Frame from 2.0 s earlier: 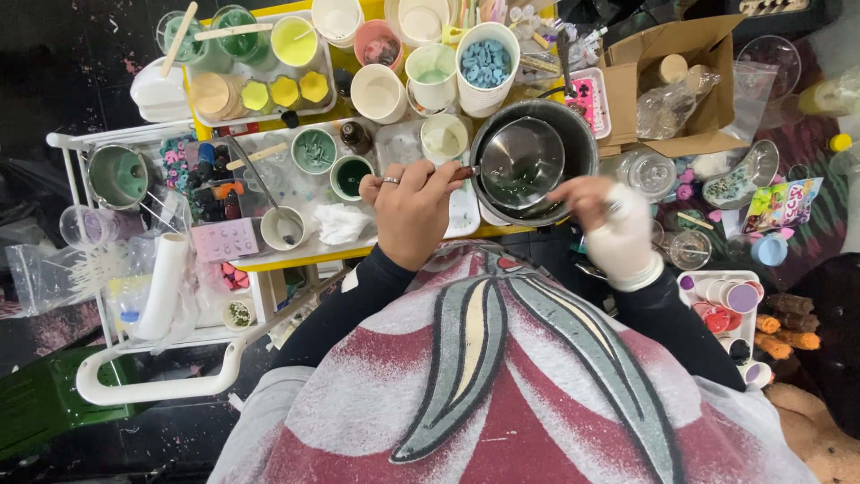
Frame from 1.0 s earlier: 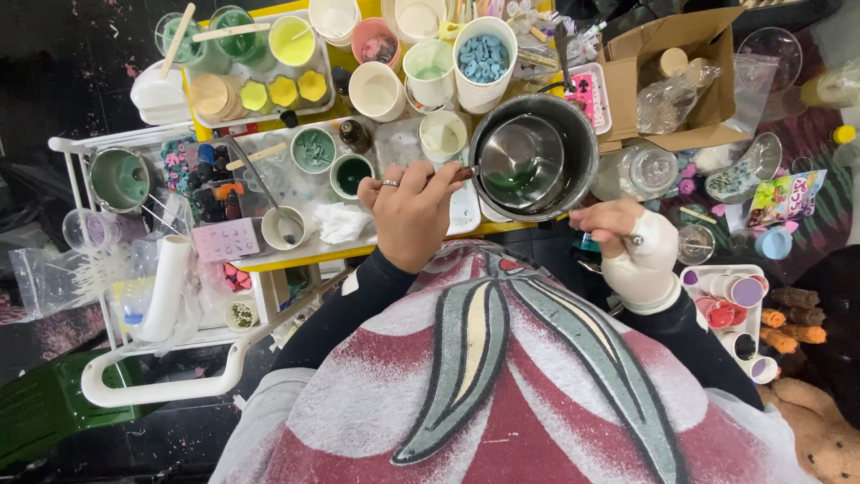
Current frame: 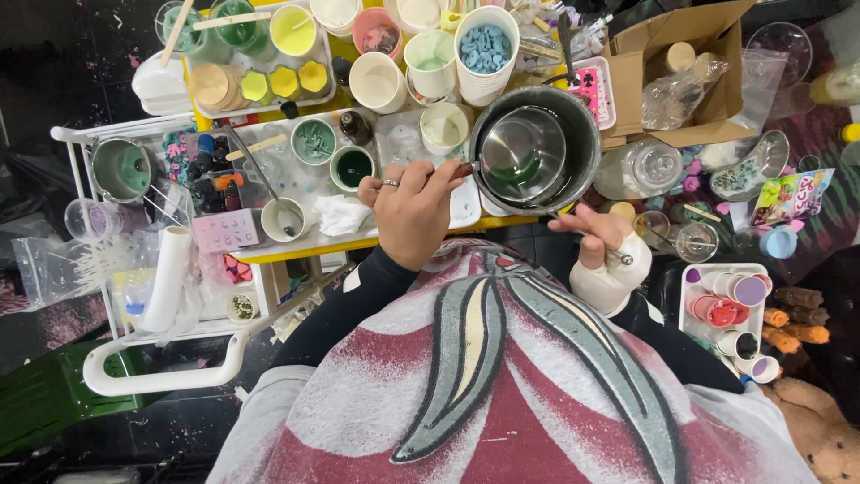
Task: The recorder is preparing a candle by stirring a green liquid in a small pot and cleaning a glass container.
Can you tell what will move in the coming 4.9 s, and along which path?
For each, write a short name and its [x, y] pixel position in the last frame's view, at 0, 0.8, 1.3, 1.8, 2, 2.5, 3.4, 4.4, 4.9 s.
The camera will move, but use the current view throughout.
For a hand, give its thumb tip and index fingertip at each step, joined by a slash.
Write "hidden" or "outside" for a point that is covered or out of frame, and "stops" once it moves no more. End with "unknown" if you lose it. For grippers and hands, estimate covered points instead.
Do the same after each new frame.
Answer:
thin metal stirring rod: [564, 219] [577, 186] [562, 226] [602, 187] [592, 182] [643, 189] [680, 182] [644, 190] [612, 153]
right hand: [582, 243]/[575, 215] [615, 193]/[602, 191] [587, 271]/[573, 256] [655, 220]/[632, 205] [650, 187]/[626, 182] [716, 198]/[689, 197] [777, 191]/[733, 185] [704, 200]/[677, 195] [710, 147]/[675, 150]

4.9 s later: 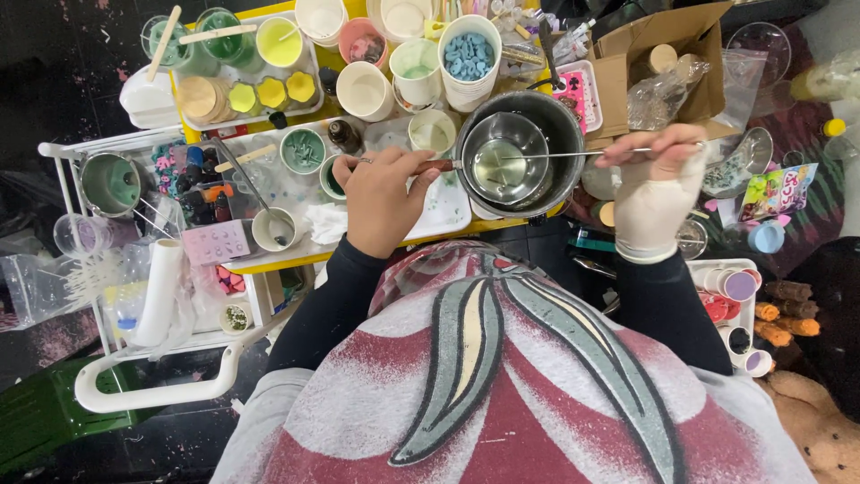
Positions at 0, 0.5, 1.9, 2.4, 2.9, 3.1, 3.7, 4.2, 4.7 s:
thin metal stirring rod: [598, 153] [582, 144] [581, 111] [609, 105] [628, 135] [605, 156] [609, 141] [602, 148] [583, 120]
left hand: [435, 171]/[433, 160] [463, 156]/[458, 148] [524, 160]/[521, 155] [517, 165]/[515, 166] [494, 165]/[511, 126] [482, 175]/[521, 135] [481, 180]/[518, 136] [507, 164]/[539, 103] [473, 172]/[468, 128]
right hand: [692, 145]/[659, 149] [652, 129]/[621, 139] [651, 60]/[611, 88] [705, 52]/[664, 80] [724, 100]/[683, 120] [681, 164]/[655, 148] [677, 137]/[655, 132] [667, 128]/[636, 135] [624, 96]/[610, 103]

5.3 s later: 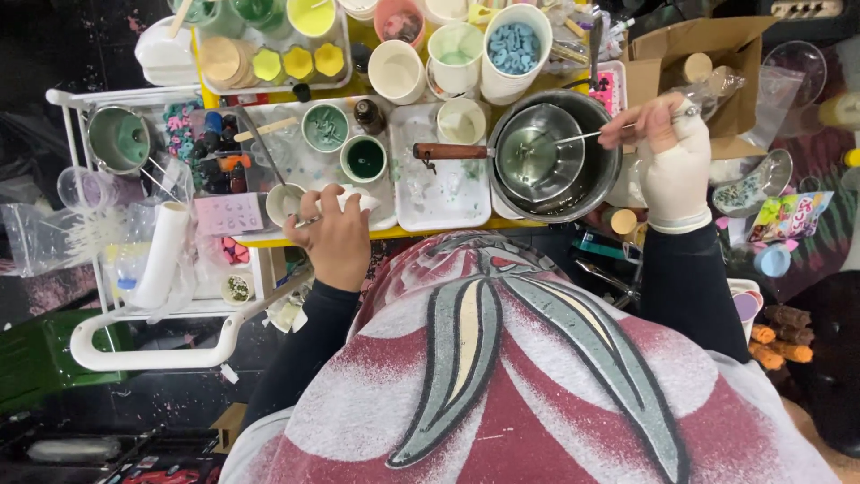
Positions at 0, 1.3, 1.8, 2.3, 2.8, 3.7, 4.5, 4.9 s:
thin metal stirring rod: [614, 130] [599, 174] [590, 183] [622, 178] [556, 226] [608, 203] [630, 223] [640, 201]
left hand: [367, 211]/[358, 199] [480, 165]/[465, 121] [479, 173]/[458, 167] [480, 177]/[463, 167] [485, 171]/[470, 162] [484, 170]/[470, 161] [485, 171]/[471, 162] [486, 171]/[467, 169]
right hand: [656, 111]/[641, 135] [658, 173]/[633, 174] [647, 186]/[625, 193] [662, 197]/[643, 198] [553, 278]/[556, 258] [626, 224]/[633, 211] [661, 238]/[669, 234] [674, 232]/[683, 221]

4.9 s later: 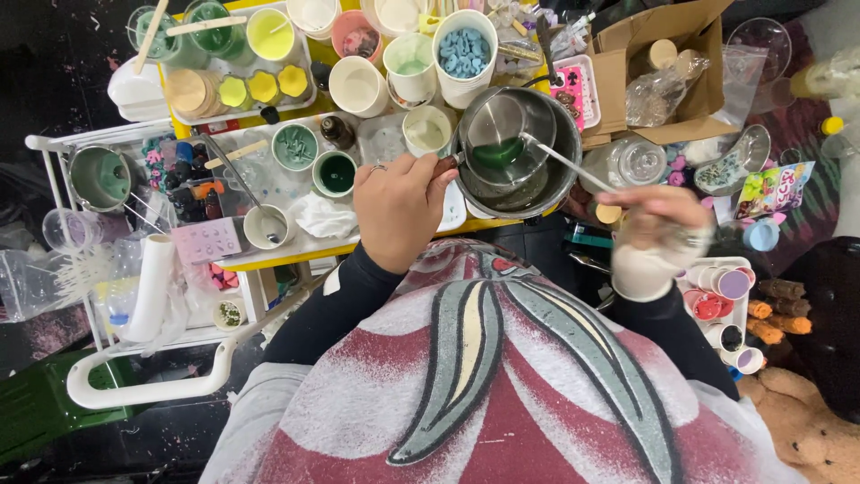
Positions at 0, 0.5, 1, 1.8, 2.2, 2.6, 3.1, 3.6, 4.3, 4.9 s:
small steel pot with wooden handle: [507, 137] [512, 137] [511, 141] [510, 133] [512, 135] [510, 135] [507, 138] [502, 137] [490, 128] [457, 148]
thin metal stirring rod: [607, 188] [542, 213] [624, 211] [669, 197] [595, 201] [576, 185] [546, 202] [571, 179] [598, 183] [544, 183]
left hand: [453, 173]/[434, 172] [456, 167]/[433, 173] [454, 173]/[438, 171] [452, 168]/[437, 168] [454, 173]/[435, 171] [455, 173]/[437, 172] [453, 175]/[437, 171] [449, 174]/[431, 173] [435, 172]/[420, 167] [405, 190]/[391, 188]
right hand: [644, 216]/[651, 204] [547, 274]/[546, 257] [692, 240]/[683, 231] [766, 219]/[742, 205] [629, 240]/[619, 222] [605, 208]/[598, 201] [567, 226]/[563, 221] [602, 214]/[593, 205] [661, 215]/[633, 197] [612, 201]/[585, 192]

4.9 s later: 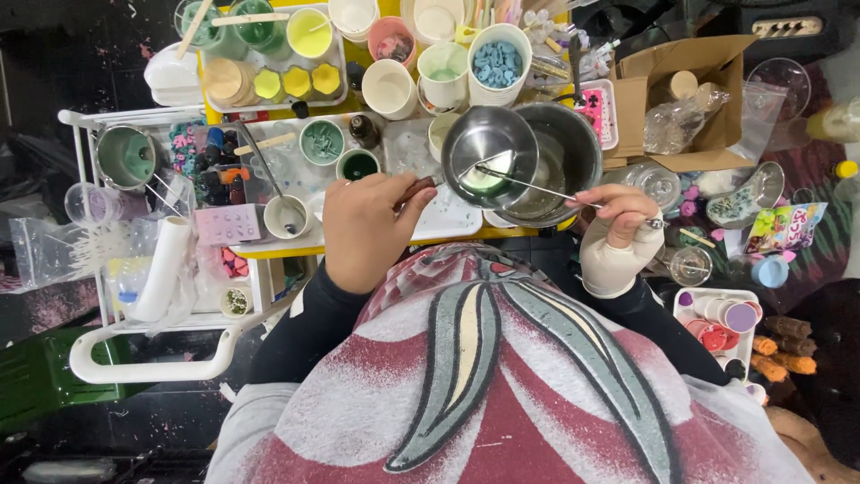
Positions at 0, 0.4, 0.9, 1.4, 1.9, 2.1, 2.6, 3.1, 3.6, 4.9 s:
small steel pot with wooden handle: [488, 156] [458, 175] [539, 179] [509, 187] [376, 194] [309, 190] [239, 188] [240, 176] [256, 176] [261, 178]
thin metal stirring rod: [567, 198] [550, 197] [645, 200] [615, 199] [501, 214] [409, 224] [293, 216] [286, 223] [290, 216] [293, 218]
left hand: [433, 193]/[419, 190] [405, 212]/[392, 208] [468, 214]/[450, 212] [453, 228]/[432, 233] [335, 253]/[328, 251] [266, 251]/[265, 251] [212, 246]/[206, 240] [213, 238]/[199, 227] [224, 241]/[209, 225] [225, 239]/[212, 228]
right hand: [634, 220]/[607, 209] [620, 219]/[593, 209] [747, 236]/[706, 218] [701, 217]/[668, 208] [582, 229]/[552, 226] [477, 244]/[450, 244] [325, 244]/[324, 238] [307, 257]/[314, 257] [298, 258]/[311, 256] [312, 249]/[310, 249]

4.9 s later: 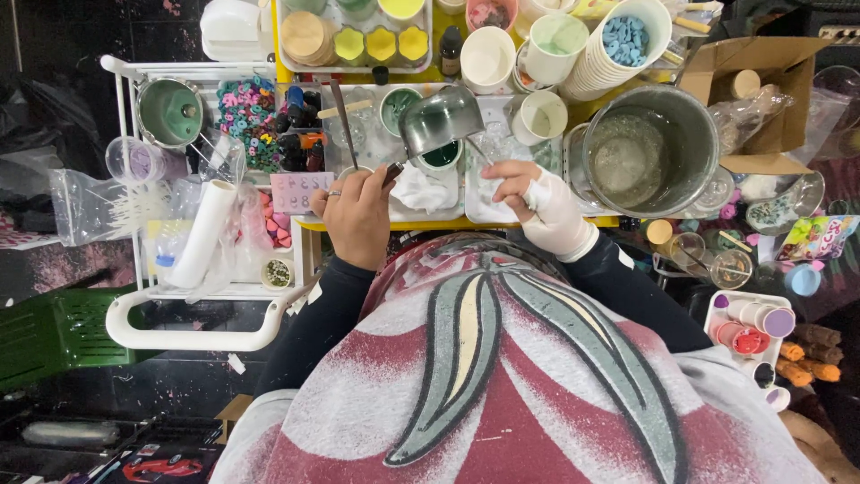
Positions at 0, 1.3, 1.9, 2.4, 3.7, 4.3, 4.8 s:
thin metal stirring rod: [486, 161] [470, 178] [497, 164] [513, 182] [488, 181] [486, 157] [492, 159]
right hand: [503, 196]/[501, 196] [484, 199]/[485, 198] [516, 183]/[514, 188] [535, 243]/[530, 232] [503, 203]/[503, 206] [498, 185]/[497, 188] [513, 178]/[511, 185]

